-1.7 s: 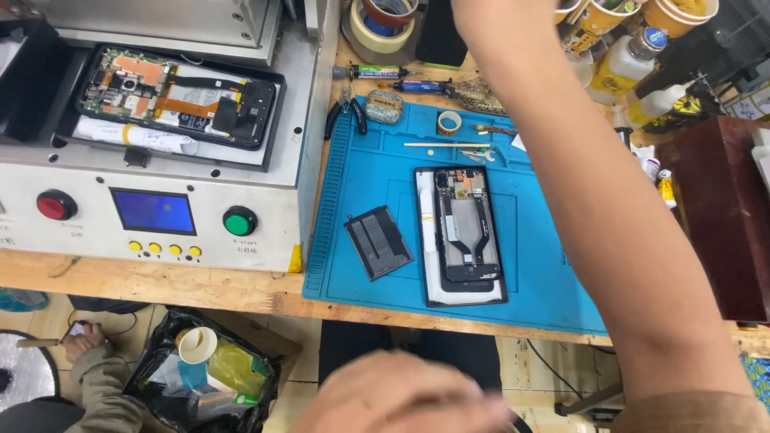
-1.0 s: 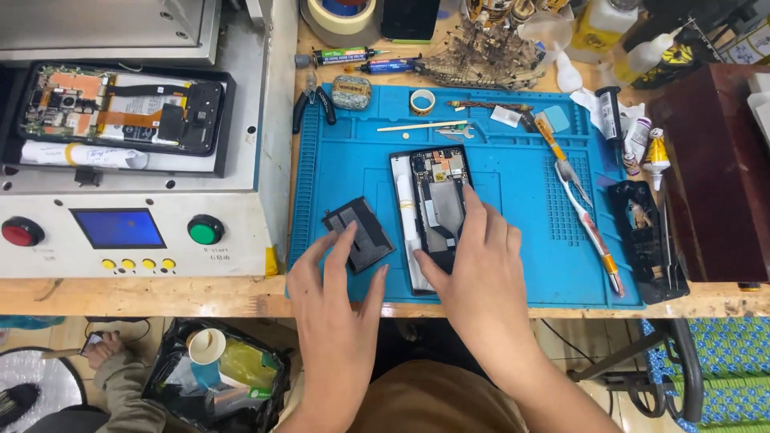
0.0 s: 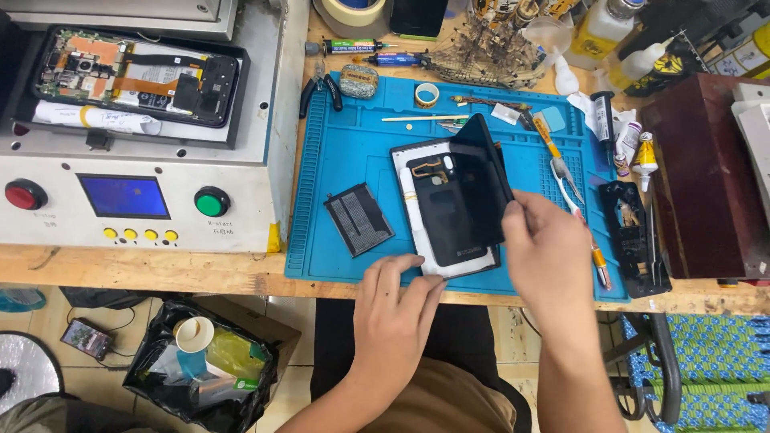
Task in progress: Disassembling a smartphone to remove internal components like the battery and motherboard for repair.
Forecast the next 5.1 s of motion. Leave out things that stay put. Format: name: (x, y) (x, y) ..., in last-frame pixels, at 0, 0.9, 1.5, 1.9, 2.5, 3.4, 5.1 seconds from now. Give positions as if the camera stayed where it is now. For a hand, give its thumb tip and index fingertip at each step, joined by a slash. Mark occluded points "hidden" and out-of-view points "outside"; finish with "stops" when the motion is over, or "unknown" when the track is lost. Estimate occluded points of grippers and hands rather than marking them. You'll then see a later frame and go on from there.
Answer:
opened smartphone body with exposed motherboard: (484, 180) (530, 230) (530, 232) (534, 235) (534, 235) (534, 235) (515, 236)
black phone battery: (359, 219) (359, 219) (361, 218) (358, 222) (464, 314) (661, 370) hidden
shallow black box with back cover and paper roll: (444, 209) (423, 207) (423, 207) (423, 207) (423, 207) (391, 209) (388, 197)
left hand: (442, 283)/(434, 280) (369, 253)/(331, 188) (371, 251)/(355, 183) (360, 233)/(336, 159) (493, 315)/(469, 221) (481, 249)/(562, 192) unknown
right hand: (514, 206)/(509, 191) (527, 281)/(536, 253) (532, 275)/(562, 200) (481, 280)/(475, 241) (526, 318)/(474, 273) (723, 389)/(633, 329) (532, 262)/(529, 253)

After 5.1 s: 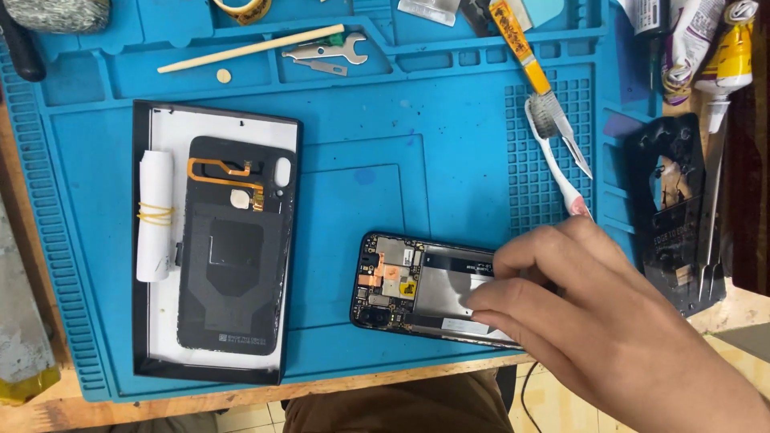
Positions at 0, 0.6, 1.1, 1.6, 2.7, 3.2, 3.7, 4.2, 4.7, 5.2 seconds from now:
opened smartphone body with exposed motherboard: (451, 295) (446, 302) (401, 337) (426, 327) (439, 294) (510, 336) (483, 333) (474, 322) (469, 309) (466, 304)
black phone battery: hidden hidden outside outside outside (459, 320) (474, 324) (475, 315) (474, 311) (474, 309)
small piece of yellow tape: hidden hidden hidden hidden hidden hidden hidden (440, 316) (438, 282) (434, 279)
right hand: (489, 326)/(484, 309) (546, 337)/(537, 319) outside (463, 373)/(469, 315) (467, 367)/(476, 335) (527, 365)/(539, 344) (491, 383)/(494, 337) (482, 354)/(473, 305) (484, 343)/(468, 292) (481, 352)/(462, 296)

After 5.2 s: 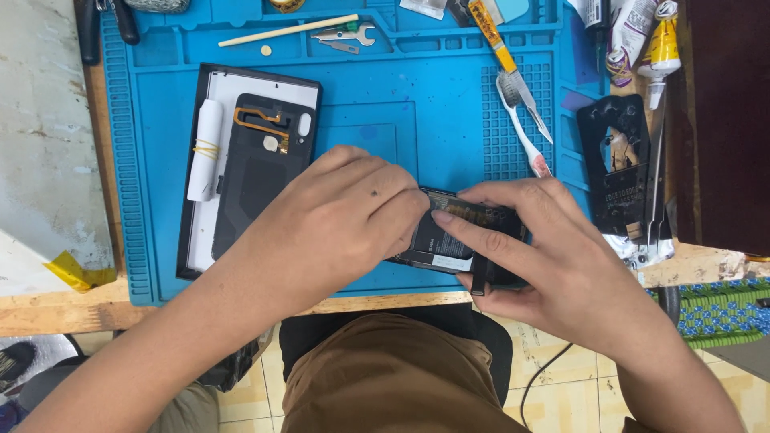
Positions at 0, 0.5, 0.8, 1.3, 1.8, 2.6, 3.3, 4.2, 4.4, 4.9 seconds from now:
opened smartphone body with exposed motherboard: (450, 233) (441, 233) (442, 233) (433, 235) (425, 227) (411, 224) (419, 220) (425, 233) (424, 233) (417, 223)
black phone battery: (455, 232) (453, 234) (453, 234) (447, 235) (438, 229) (426, 226) (434, 221) (437, 238) (437, 238) (432, 226)
small piece of yellow tape: (424, 203) (421, 204) (420, 202) (339, 156) (319, 183) (281, 233) hidden (408, 179) (410, 175) (400, 204)
left hand: (418, 203)/(413, 207) (411, 209)/(408, 210) (406, 207)/(409, 205) (277, 220)/(271, 225) unknown
right hand: (463, 282)/(445, 219) (473, 268)/(438, 225) (472, 270)/(439, 227) (466, 284)/(436, 223) (468, 281)/(424, 215) (456, 283)/(414, 217) (450, 272)/(424, 211) (453, 273)/(419, 212) (453, 275)/(419, 214) (452, 272)/(404, 221)

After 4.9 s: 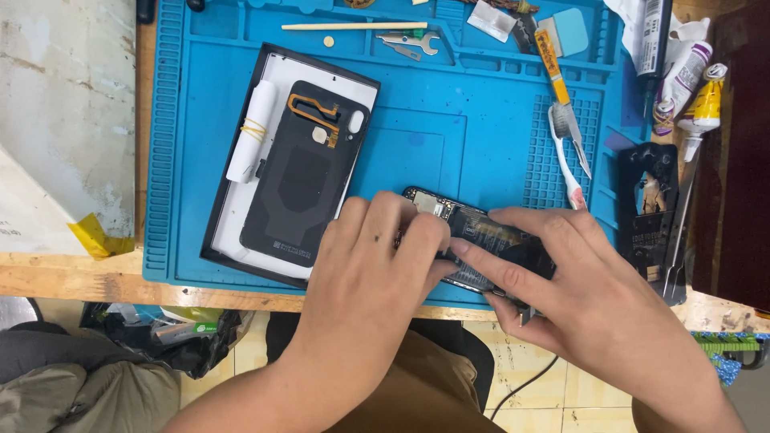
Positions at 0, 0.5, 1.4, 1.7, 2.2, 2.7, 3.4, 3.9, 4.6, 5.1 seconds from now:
small piece of yellow tape: (460, 225) (443, 248) (448, 249) (448, 251) (446, 255) (444, 255) (441, 249) (440, 251) (434, 248) (431, 248)
left hand: (448, 258)/(432, 246) (449, 288)/(444, 256) (455, 284)/(449, 249) (456, 286)/(449, 251) (455, 292)/(445, 257) (455, 303)/(446, 258) (443, 290)/(441, 256) (441, 287)/(442, 257) (433, 279)/(435, 256) (433, 281)/(433, 256)
right hand: (494, 298)/(461, 241) (497, 319)/(466, 241) (492, 319)/(465, 241) (494, 311)/(462, 241) (490, 324)/(465, 242) (492, 329)/(464, 243) (494, 330)/(470, 241) (489, 321)/(463, 237) (488, 322)/(463, 237) (491, 332)/(464, 240)

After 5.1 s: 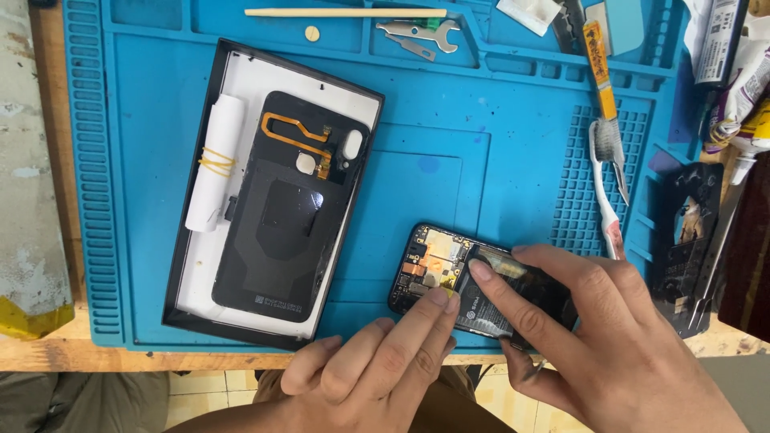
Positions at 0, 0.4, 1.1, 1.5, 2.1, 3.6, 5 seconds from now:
small piece of yellow tape: (450, 292) (450, 293) hidden hidden (442, 267) hidden hidden
left hand: (454, 336)/(453, 303) (454, 338)/(454, 303) (459, 339)/(453, 308) (454, 340)/(455, 305) (451, 346)/(444, 274) (436, 340)/(455, 267) (419, 324)/(454, 267)
right hand: (510, 369)/(484, 272) (514, 358)/(481, 276) (512, 363)/(482, 276) (512, 375)/(480, 276) (503, 384)/(478, 280) (510, 343)/(473, 276) (520, 366)/(492, 291)

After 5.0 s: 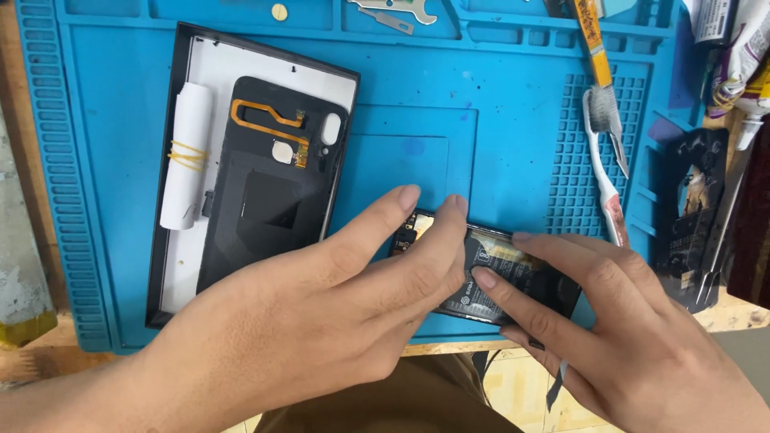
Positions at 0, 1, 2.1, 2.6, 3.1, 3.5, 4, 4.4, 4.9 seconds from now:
opened smartphone body with exposed motherboard: (484, 271) (508, 281) hidden (485, 329) outside outside outside outside outside
black phone battery: (496, 277) (503, 276) (503, 276) (503, 276) (500, 377) (448, 422) outside outside outside
left hand: (410, 312)/(446, 250) (432, 320)/(432, 264) outside (134, 415)/outside (133, 346)/(121, 358) (125, 365)/(100, 347) outside outside outside
right hand: (523, 351)/(489, 274) (525, 345)/(560, 262) unknown

